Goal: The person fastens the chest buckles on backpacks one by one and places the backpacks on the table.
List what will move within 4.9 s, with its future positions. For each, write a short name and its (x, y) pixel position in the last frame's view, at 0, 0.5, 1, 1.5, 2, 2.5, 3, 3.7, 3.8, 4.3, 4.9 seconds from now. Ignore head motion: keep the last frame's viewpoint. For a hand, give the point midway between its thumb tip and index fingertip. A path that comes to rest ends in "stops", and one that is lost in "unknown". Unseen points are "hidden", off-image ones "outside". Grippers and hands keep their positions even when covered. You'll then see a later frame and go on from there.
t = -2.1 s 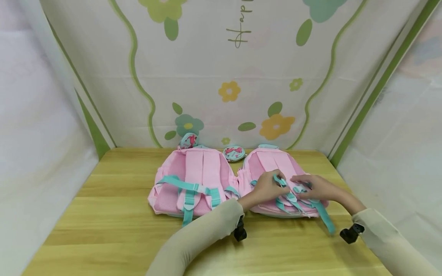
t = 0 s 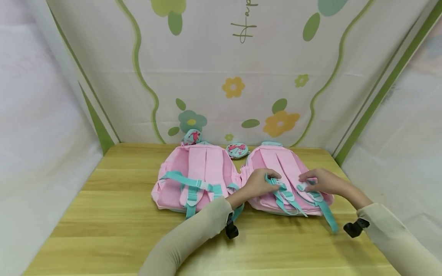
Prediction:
right hand: (303, 187) (303, 187) (297, 186) (291, 189) (292, 192) (294, 190) (294, 188) (292, 179) stops

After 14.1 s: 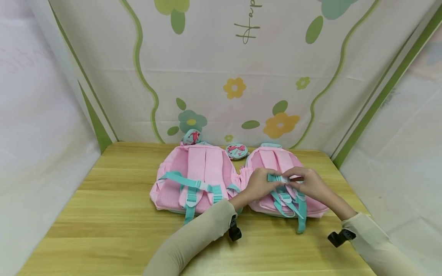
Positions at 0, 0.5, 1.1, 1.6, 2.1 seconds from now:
left hand: (284, 180) (284, 180) (283, 185) (281, 189) (280, 191)

